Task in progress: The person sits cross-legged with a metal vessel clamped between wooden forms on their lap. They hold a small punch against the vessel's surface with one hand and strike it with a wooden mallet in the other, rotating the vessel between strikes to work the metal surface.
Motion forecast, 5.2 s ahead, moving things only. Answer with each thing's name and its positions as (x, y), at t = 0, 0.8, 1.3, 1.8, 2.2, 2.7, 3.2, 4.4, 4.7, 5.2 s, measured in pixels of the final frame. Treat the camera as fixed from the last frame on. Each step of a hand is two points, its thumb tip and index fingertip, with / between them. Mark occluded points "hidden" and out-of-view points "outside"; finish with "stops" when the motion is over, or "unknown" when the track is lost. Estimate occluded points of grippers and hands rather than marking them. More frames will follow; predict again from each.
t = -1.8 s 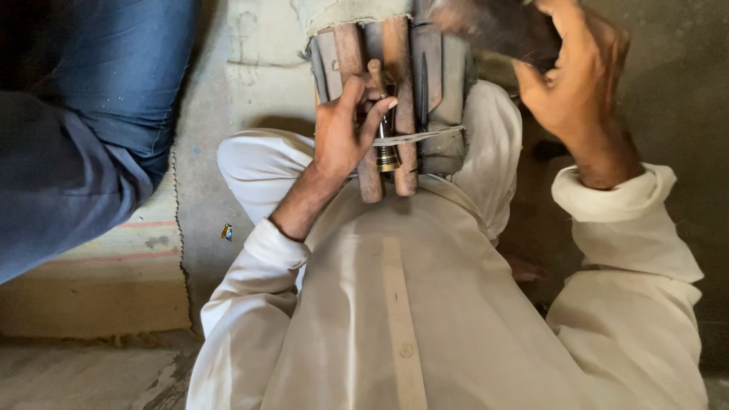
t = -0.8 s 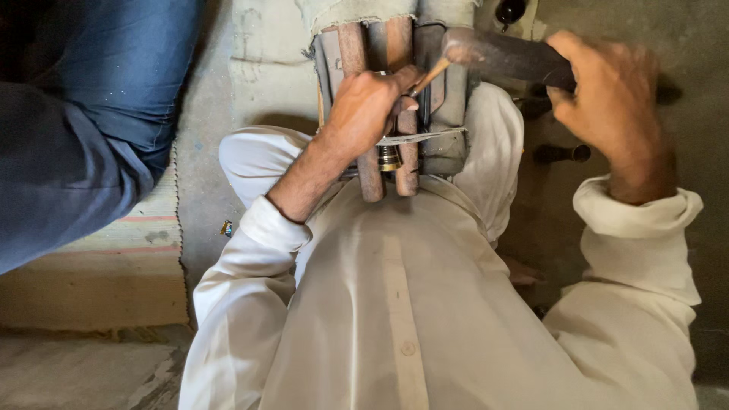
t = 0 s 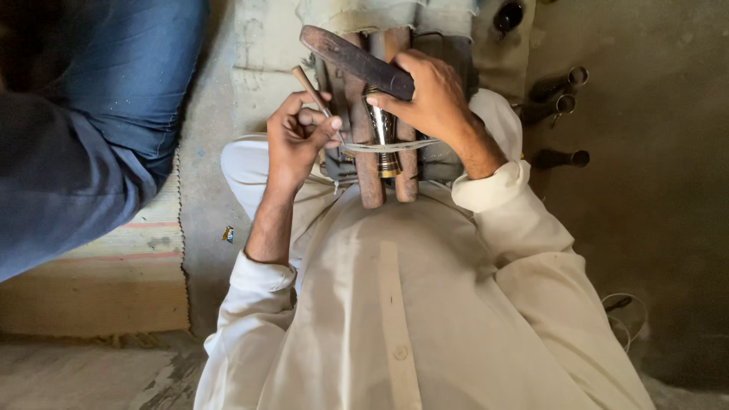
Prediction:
dark wooden mallet stick: (387, 77) (512, 104) (531, 97) (514, 29) (461, 11) hidden hidden (519, 21) (479, 3) hidden
small wooden-handled punch: (318, 98) (427, 90) (419, 93) (397, 74) (370, 76) (363, 86) (387, 79) (397, 69) (381, 67) (363, 82)
left hand: (337, 119)/(328, 97) (414, 111)/(418, 86) (407, 108)/(409, 91) (400, 98)/(391, 74) (393, 99)/(372, 83) (388, 97)/(366, 97) (398, 95)/(384, 81) (401, 89)/(396, 65) (395, 88)/(382, 69) (387, 91)/(368, 88)
right hand: (370, 101)/(396, 75) (490, 122)/(507, 102) (531, 113)/(545, 79) (526, 49)/(527, 17) (506, 24)/(494, 4) unknown

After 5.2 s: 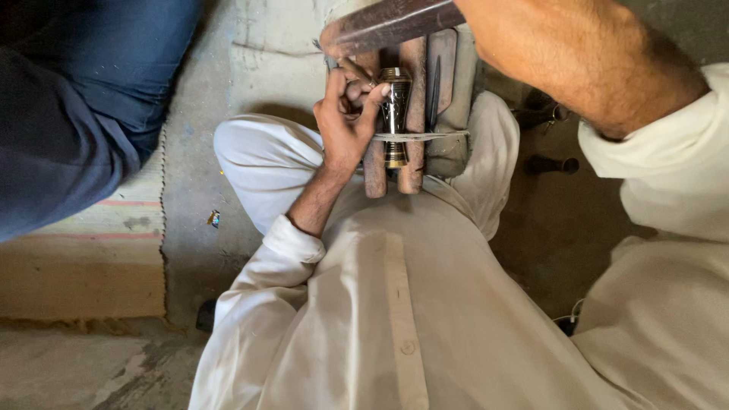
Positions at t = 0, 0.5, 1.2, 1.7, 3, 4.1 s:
dark wooden mallet stick: hidden hidden (541, 18) (514, 18) (418, 60) (435, 51)
small wooden-handled punch: (360, 75) (358, 77) (405, 72) (385, 74) (324, 109) (343, 78)
left hand: (384, 87)/(365, 82) (376, 84)/(364, 79) (399, 92)/(403, 64) (381, 86)/(387, 65) (342, 125)/(334, 108) (361, 101)/(352, 76)

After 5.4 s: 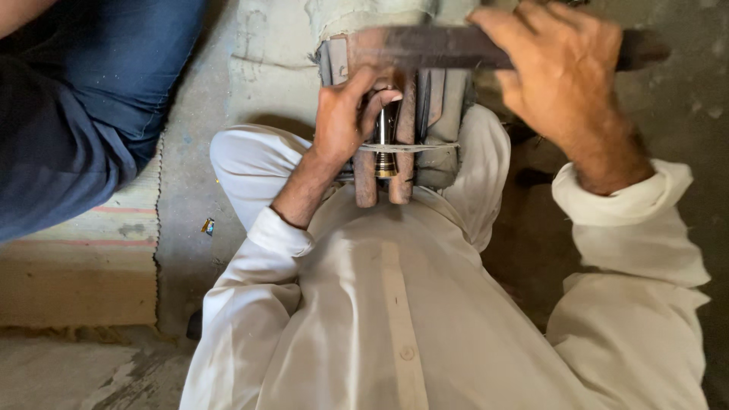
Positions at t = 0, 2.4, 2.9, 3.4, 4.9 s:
dark wooden mallet stick: (501, 48) hidden hidden (463, 30) (401, 70)
small wooden-handled punch: (382, 77) (367, 68) (363, 74) (331, 77) (321, 75)
left hand: (395, 93)/(386, 71) (386, 89)/(365, 73) (383, 92)/(361, 83) (354, 87)/(342, 72) (344, 97)/(332, 76)

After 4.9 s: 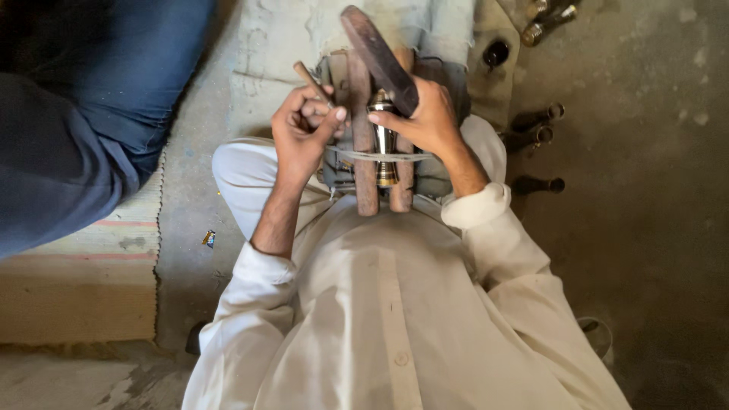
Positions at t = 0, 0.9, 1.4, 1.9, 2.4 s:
dark wooden mallet stick: (396, 84) (490, 117) (528, 99) (525, 107) (526, 109)
small wooden-handled punch: (319, 90) (392, 69) (405, 83) (414, 99) (387, 89)
left hand: (342, 111)/(330, 91) (396, 97)/(395, 72) (404, 106)/(399, 82) (387, 111)/(406, 96) (395, 106)/(394, 82)
right hand: (370, 118)/(388, 87) (475, 147)/(469, 125) (502, 112)/(526, 98) (527, 125)/(536, 92) (524, 121)/(529, 99)

